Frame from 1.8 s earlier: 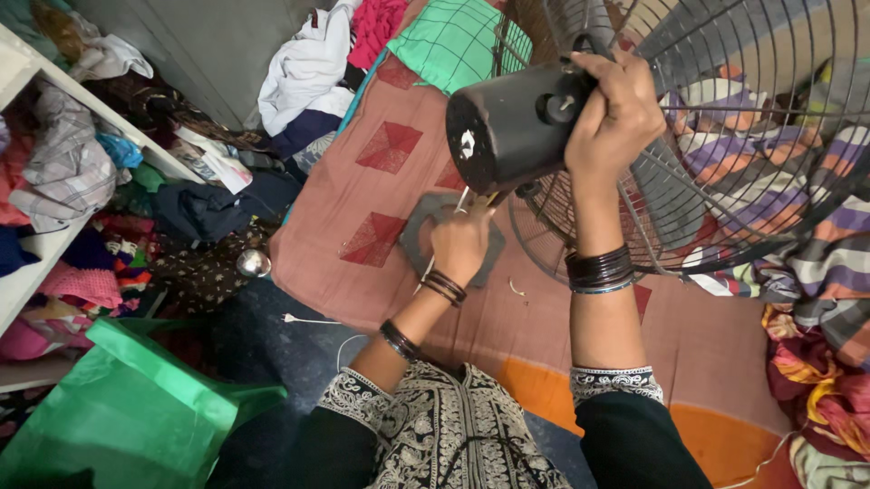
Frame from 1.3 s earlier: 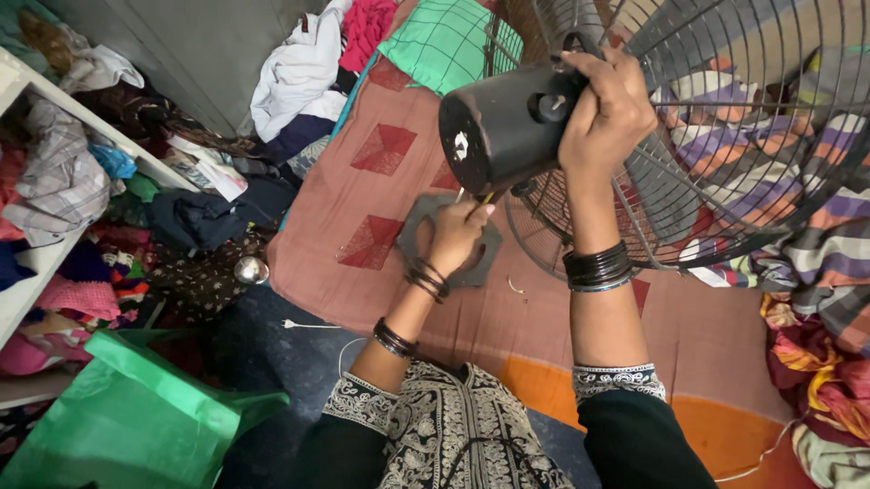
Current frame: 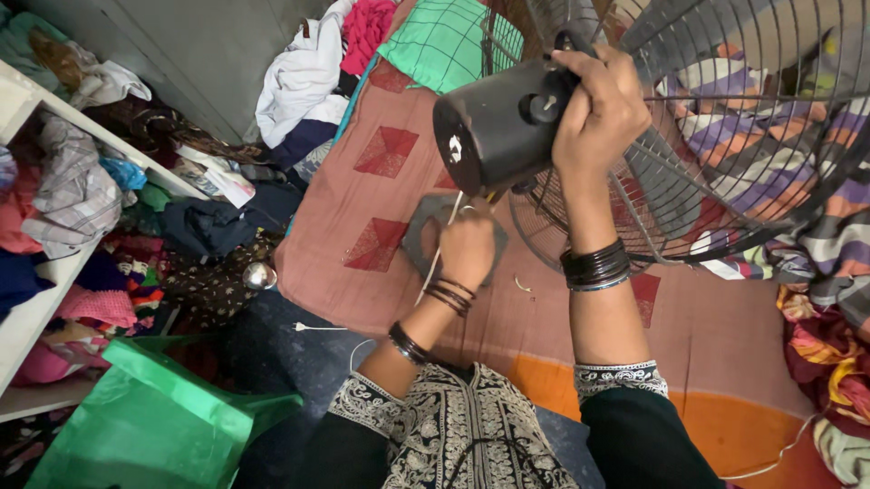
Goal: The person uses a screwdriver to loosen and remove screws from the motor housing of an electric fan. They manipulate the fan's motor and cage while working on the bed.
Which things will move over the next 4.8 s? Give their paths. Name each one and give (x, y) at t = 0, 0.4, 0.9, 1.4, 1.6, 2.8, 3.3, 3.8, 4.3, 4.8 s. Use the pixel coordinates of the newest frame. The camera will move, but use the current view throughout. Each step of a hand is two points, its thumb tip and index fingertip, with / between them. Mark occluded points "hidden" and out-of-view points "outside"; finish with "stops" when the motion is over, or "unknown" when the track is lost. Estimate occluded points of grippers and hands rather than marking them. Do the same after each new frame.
black electric fan with wire cage: (521, 124) (517, 122) (518, 123) (519, 123) (515, 122) (515, 126) (513, 124) (516, 127) (528, 117) (552, 113)
yellow screwdriver: (487, 204) (483, 204) (483, 210) (485, 209) (482, 221) (482, 219) (479, 237) (481, 233) (454, 224) (409, 267)
left hand: (486, 213)/(476, 211) (491, 206)/(492, 215) (487, 204)/(490, 217) (492, 210)/(486, 212) (485, 205)/(496, 220) (490, 209)/(485, 199) (483, 208)/(494, 216) (485, 210)/(497, 216) (456, 227)/(465, 234) (406, 240)/(414, 240)
right hand: (586, 84)/(565, 53) (583, 84)/(563, 53) (584, 85)/(562, 54) (587, 83)/(566, 54) (584, 83)/(563, 54) (584, 84)/(562, 58) (581, 85)/(562, 59) (579, 91)/(561, 68) (579, 85)/(570, 50) (394, 239)/(380, 224)

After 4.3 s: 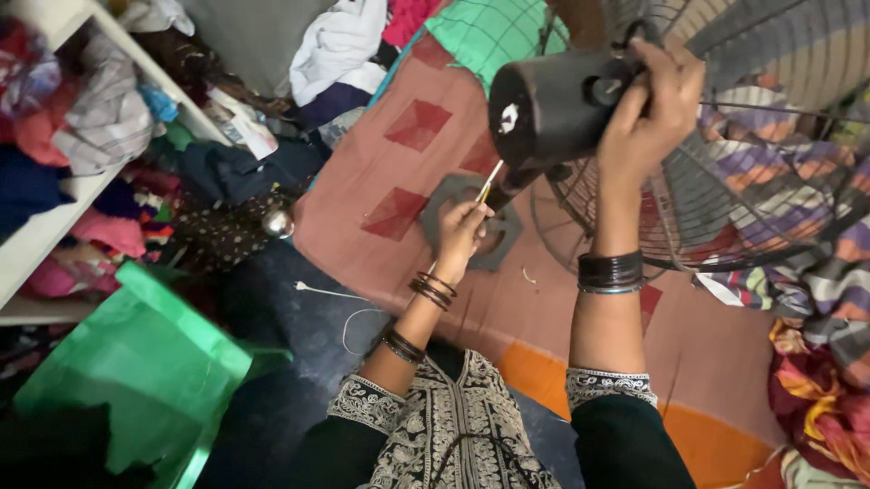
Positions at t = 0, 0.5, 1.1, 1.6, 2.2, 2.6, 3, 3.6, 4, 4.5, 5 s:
black electric fan with wire cage: (578, 105) (603, 104) (603, 104) (603, 104) (603, 104) (557, 99) (553, 109) (544, 119) (557, 129) (571, 130) (557, 125)
yellow screwdriver: (481, 204) (432, 238) (412, 221) (421, 206) (389, 146) (475, 8) (556, 45) (572, 78) (639, 85) (665, 84) (596, 51)
left hand: (483, 207)/(490, 215) (428, 214)/(436, 215) (364, 224)/(366, 224) (359, 211)/(357, 213) (389, 188)/(390, 186) (443, 159)/(451, 156) (486, 128)/(496, 119) (508, 125)/(518, 123) (469, 147)/(476, 151) (466, 163)/(475, 167) (458, 134)/(469, 138)
right hand: (645, 74)/(645, 37) (428, 204)/(418, 187) (412, 232)/(410, 219) (424, 216)/(421, 207) (387, 155)/(395, 139) (466, 37)/(477, 34) (535, 32)/(557, 43) (557, 51)/(574, 58) (609, 62)/(596, 50) (624, 69)/(611, 64) (571, 36)/(575, 43)

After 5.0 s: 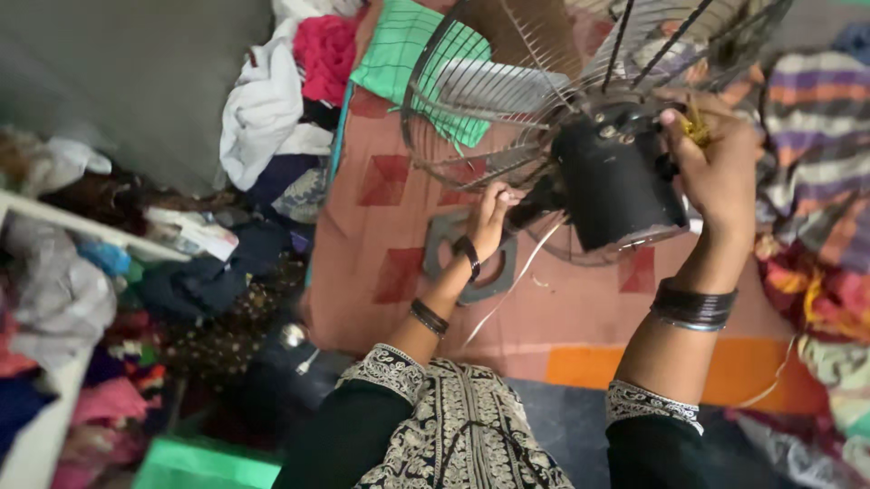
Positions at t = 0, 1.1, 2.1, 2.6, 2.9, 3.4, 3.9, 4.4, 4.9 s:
black electric fan with wire cage: (612, 166) (640, 205) (624, 205) (614, 208) (608, 204) (599, 209) (582, 194) (589, 180) (640, 204)
yellow screwdriver: (695, 126) (511, 254) (574, 293) hidden hidden hidden hidden hidden hidden
left hand: (505, 193)/(511, 191) (522, 206)/(528, 203) (525, 196)/(530, 193) (517, 186)/(520, 183) (517, 190)/(521, 189) (514, 199)/(518, 195) (527, 187)/(533, 191) (560, 192)/(553, 186) (551, 219)/(552, 215)
right hand: (664, 116)/(663, 118) (518, 254)/(529, 224) (570, 267)/(577, 270) (552, 231)/(567, 226) (553, 250)/(572, 243) (523, 235)/(543, 230) (471, 254)/(502, 225) (500, 246)/(518, 220) (557, 243)/(565, 224)

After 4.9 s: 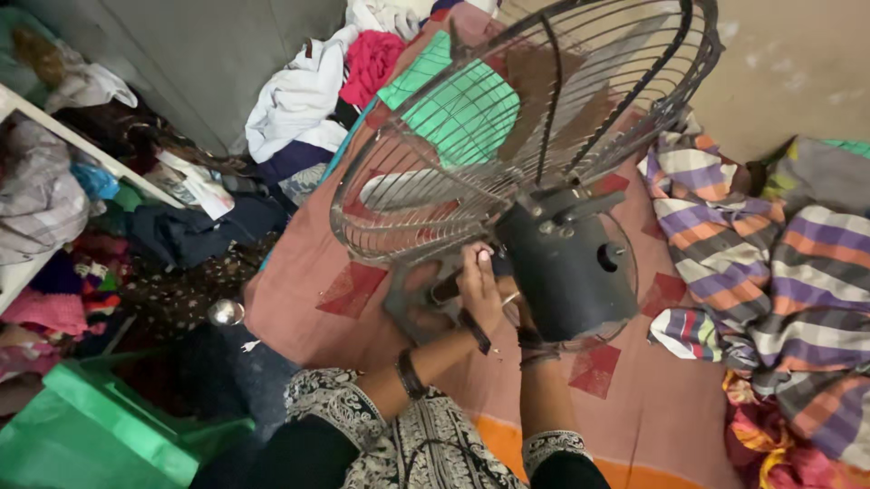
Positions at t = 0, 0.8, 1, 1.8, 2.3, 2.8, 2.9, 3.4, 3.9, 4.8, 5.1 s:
black electric fan with wire cage: (557, 255) (554, 248) (550, 247) (544, 261) (547, 272) stops
yellow screwdriver: hidden (529, 322) (490, 328) (457, 301) (457, 280) (461, 289) (462, 288) (465, 287) (465, 288) (440, 286) (443, 285)
left hand: (481, 250)/(488, 247) (464, 245)/(470, 242) (465, 246)/(469, 244) (468, 258)/(473, 262) (464, 261)/(470, 265) (462, 267)/(469, 265) (462, 267)/(469, 265) (463, 266)/(469, 262) stops
right hand: (510, 283)/(526, 267) (518, 306)/(523, 307) (478, 325)/(483, 320) (449, 287)/(455, 285) (455, 263)/(467, 266) (463, 272)/(463, 274) (463, 272)/(464, 274) (467, 270)/(466, 273) (469, 270)/(472, 274) (435, 278)/(442, 280) (435, 278)/(442, 280)

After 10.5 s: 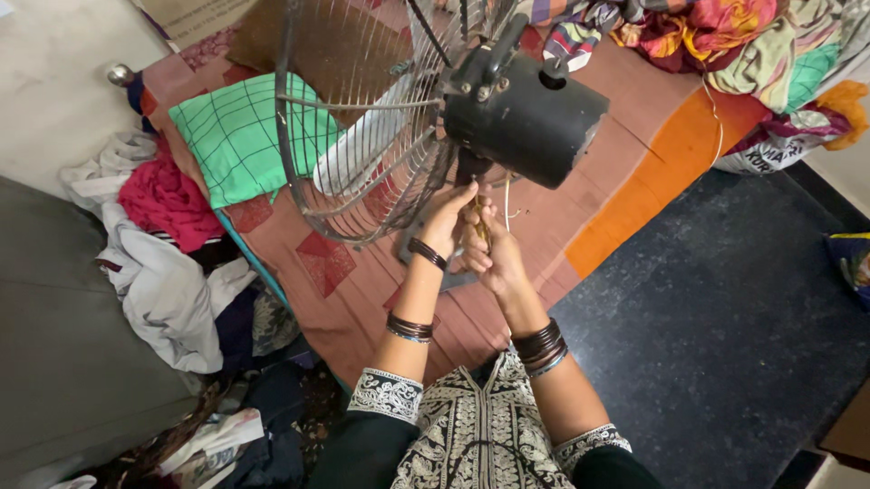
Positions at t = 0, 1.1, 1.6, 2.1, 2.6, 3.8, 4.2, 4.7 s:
yellow screwdriver: (481, 223) (475, 212) (471, 216) (471, 230) (472, 226) (467, 228) (472, 200) (473, 205)
left hand: (473, 187)/(483, 193) (473, 190)/(482, 195) (465, 183)/(477, 187) (469, 201)/(480, 203) (469, 197)/(484, 198) (469, 204)/(478, 215) (473, 197)/(474, 214) (476, 196)/(478, 215)
right hand: (486, 208)/(468, 222) (473, 217)/(464, 219) (481, 215)/(465, 223) (463, 237)/(482, 208) (464, 235)/(480, 211) (482, 226)/(488, 220) (517, 112)/(543, 62) (507, 123)/(536, 76)

